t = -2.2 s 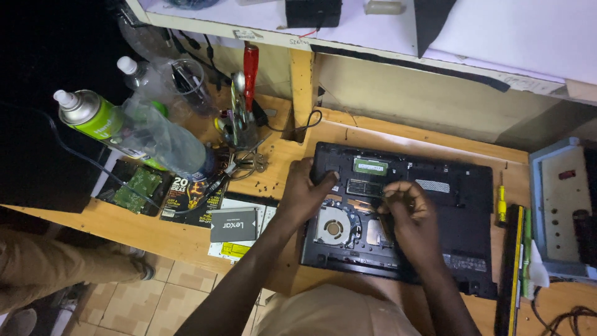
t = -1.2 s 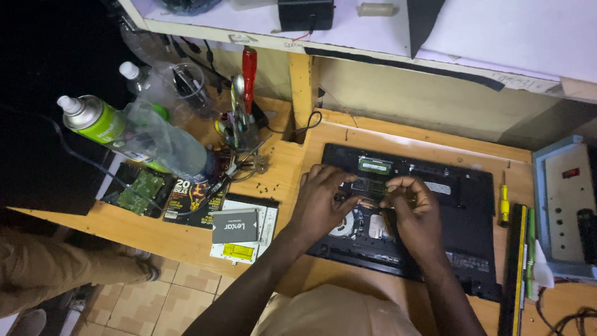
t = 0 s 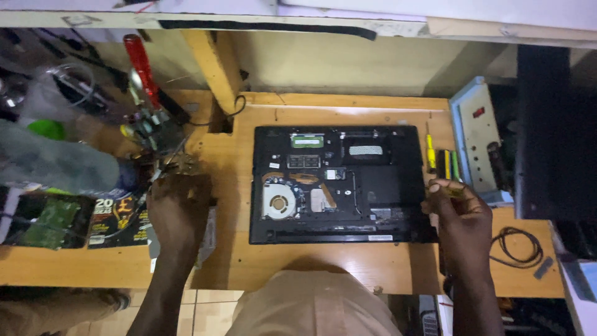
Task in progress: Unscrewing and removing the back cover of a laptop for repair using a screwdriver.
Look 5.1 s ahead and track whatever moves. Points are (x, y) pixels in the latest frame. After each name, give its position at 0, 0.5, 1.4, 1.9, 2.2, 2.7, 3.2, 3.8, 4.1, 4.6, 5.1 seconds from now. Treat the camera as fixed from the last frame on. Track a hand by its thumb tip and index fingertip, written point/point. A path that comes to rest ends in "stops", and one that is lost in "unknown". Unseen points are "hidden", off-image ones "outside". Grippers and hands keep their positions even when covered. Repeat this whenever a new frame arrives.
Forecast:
black laptop: (338, 183) (338, 183) (333, 178) (330, 184) (317, 194) (319, 196) (322, 198) (325, 201) (327, 203) (328, 206) (331, 209)
screwdriver with translucent yellow handle: (448, 193) (490, 200) (438, 198) (431, 206) (421, 206) (427, 199) (438, 153) (428, 153) (432, 148) (433, 150) (432, 153)
left hand: (200, 183)/(205, 178) (324, 200)/(318, 184) (382, 227)/(379, 154) (344, 131)/(333, 111) (326, 138)/(316, 121) (325, 139)/(313, 120) (331, 143)/(319, 123) (310, 119)/(318, 125) (296, 116)/(315, 128) (256, 159)/(239, 135) (231, 156)/(219, 145)
right hand: (435, 187)/(434, 182) (485, 187)/(460, 211) (408, 193)/(433, 191) (404, 206)/(425, 217) (400, 208)/(417, 223) (404, 196)/(420, 211) (385, 160)/(441, 149) (381, 164)/(428, 152) (383, 163)/(431, 153) (383, 167)/(431, 165) (383, 169)/(431, 161)

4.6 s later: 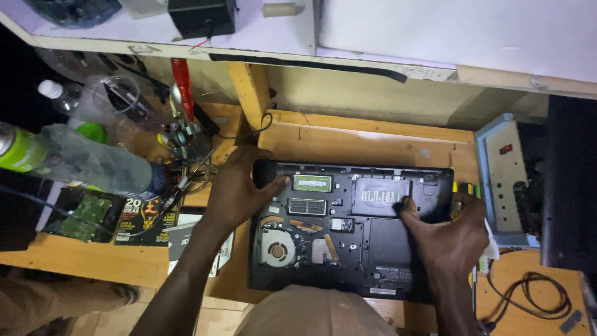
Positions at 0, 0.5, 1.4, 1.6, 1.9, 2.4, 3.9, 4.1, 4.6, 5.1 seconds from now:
black laptop: (349, 232) (349, 236) (354, 237) (361, 236) (367, 227) (354, 225) (351, 239) stops
screwdriver with translucent yellow handle: (461, 189) (460, 192) (461, 203) (473, 214) (502, 228) (491, 224) (512, 234) (502, 243) (513, 252) (492, 253)
left hand: (285, 181)/(271, 157) (262, 176)/(251, 164) (273, 186)/(258, 166) (274, 185)/(258, 166) (267, 183)/(254, 156) (303, 184)/(278, 142) (389, 187)/(392, 168) stops
right hand: (408, 201)/(458, 203) (408, 202)/(458, 200) (412, 201)/(459, 204) (422, 202)/(468, 208) (451, 210)/(512, 209) (434, 211)/(498, 211) (512, 219)/(488, 227) (507, 230)/(498, 236) (514, 241)/(508, 240) (477, 239)/(487, 243)

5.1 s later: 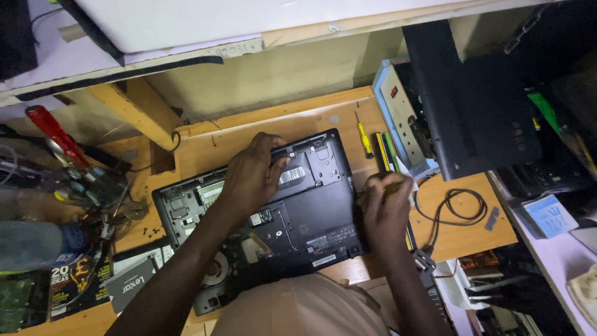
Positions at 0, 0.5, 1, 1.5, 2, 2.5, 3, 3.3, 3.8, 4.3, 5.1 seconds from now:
black laptop: (262, 219) (263, 221) (264, 220) (261, 223) (259, 222) (262, 222) (268, 222) (270, 224) (271, 190) (267, 182) (265, 178)
screwdriver with translucent yellow handle: (390, 188) (390, 175) (379, 170) (386, 170) (371, 185) (382, 161) (341, 152) (339, 156) (347, 120) (325, 152) (249, 223)
left hand: (284, 160)/(282, 143) (284, 162)/(282, 144) (288, 164)/(283, 144) (286, 161)/(279, 140) (284, 162)/(276, 141) (284, 165)/(275, 142) (207, 197)/(190, 174) (181, 210)/(169, 215) (169, 172)/(171, 164) (181, 161)/(186, 161) (169, 181)/(166, 162)
right hand: (374, 181)/(386, 180) (379, 169)/(379, 176) (385, 160)/(381, 168) (373, 162)/(381, 163) (349, 182)/(346, 176) (367, 156)/(365, 163) (312, 152)/(319, 153) (313, 153)/(322, 158) (325, 117)/(329, 128) (326, 152)/(307, 129) (241, 233)/(239, 221)

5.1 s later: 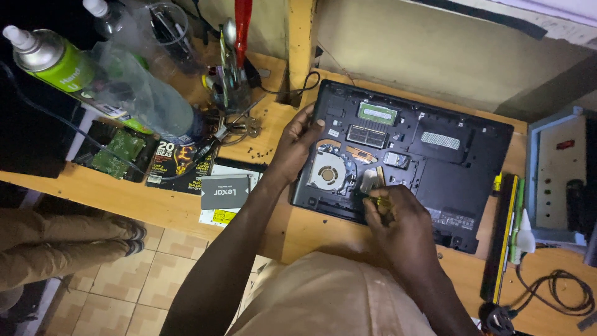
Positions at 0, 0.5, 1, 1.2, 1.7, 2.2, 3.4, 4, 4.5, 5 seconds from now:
screwdriver with translucent yellow handle: (381, 201) (393, 211) (425, 237) (425, 233) (443, 239) (447, 235) (432, 213) (427, 211) (441, 209) (441, 214)
left hand: (325, 121)/(328, 101) (326, 122)/(329, 100) (331, 123)/(334, 103) (332, 122)/(337, 102) (330, 121)/(337, 102) (335, 121)/(336, 102) (338, 120)/(341, 105) (337, 122)/(339, 103) stops
right hand: (367, 206)/(371, 194) (383, 216)/(384, 206) (416, 236)/(415, 223) (427, 256)/(424, 230) (432, 239)/(435, 221) (438, 232)/(439, 218) (425, 217)/(432, 214) (430, 209)/(427, 212) (440, 202)/(434, 211) (435, 217)/(435, 207)

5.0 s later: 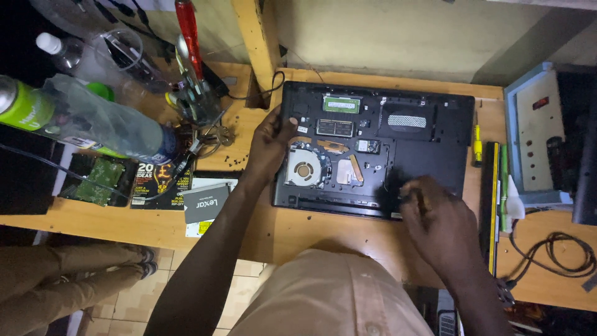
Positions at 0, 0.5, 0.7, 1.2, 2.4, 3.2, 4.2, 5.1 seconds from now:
screwdriver with translucent yellow handle: (413, 197) (411, 192) (415, 193) (413, 192) (440, 198) (421, 198) (433, 200) (430, 201)
left hand: (297, 120)/(296, 101) (296, 119)/(300, 106) (298, 120)/(301, 105) (298, 119)/(302, 108) stops
right hand: (408, 201)/(407, 191) (407, 191)/(410, 198) (410, 197)/(410, 193) (409, 194)/(409, 194) (430, 197)/(426, 194) (410, 204)/(408, 193) (422, 203)/(420, 194) (419, 203)/(417, 197)

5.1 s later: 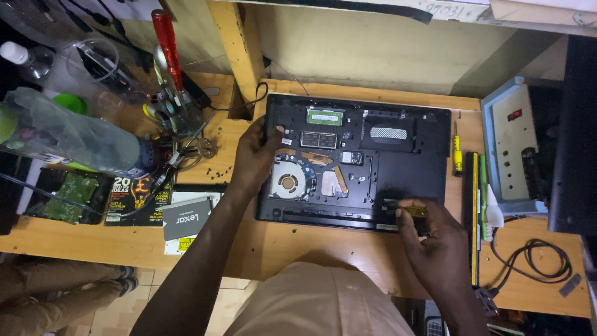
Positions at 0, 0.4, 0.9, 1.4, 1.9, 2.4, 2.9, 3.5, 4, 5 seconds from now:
screwdriver with translucent yellow handle: (414, 212) (412, 207) (377, 189) (348, 188) (370, 193) (404, 195) (475, 200) (471, 209) (511, 222) (475, 239)
left hand: (281, 126)/(287, 120) (285, 129)/(280, 133) (287, 158)/(281, 143) (307, 203)/(303, 187) (241, 178)/(249, 178) (216, 164)/(222, 162) (217, 164)/(211, 165) (258, 170)/(257, 170) (291, 166)/(271, 157) (292, 156)/(278, 164)
right hand: (403, 214)/(401, 208) (400, 210)/(397, 202) (362, 194)/(360, 187) (335, 193)/(331, 187) (355, 196)/(351, 190) (386, 196)/(383, 192) (454, 193)/(453, 193) (463, 199)/(445, 206) (501, 208)/(477, 243) (462, 232)/(453, 228)

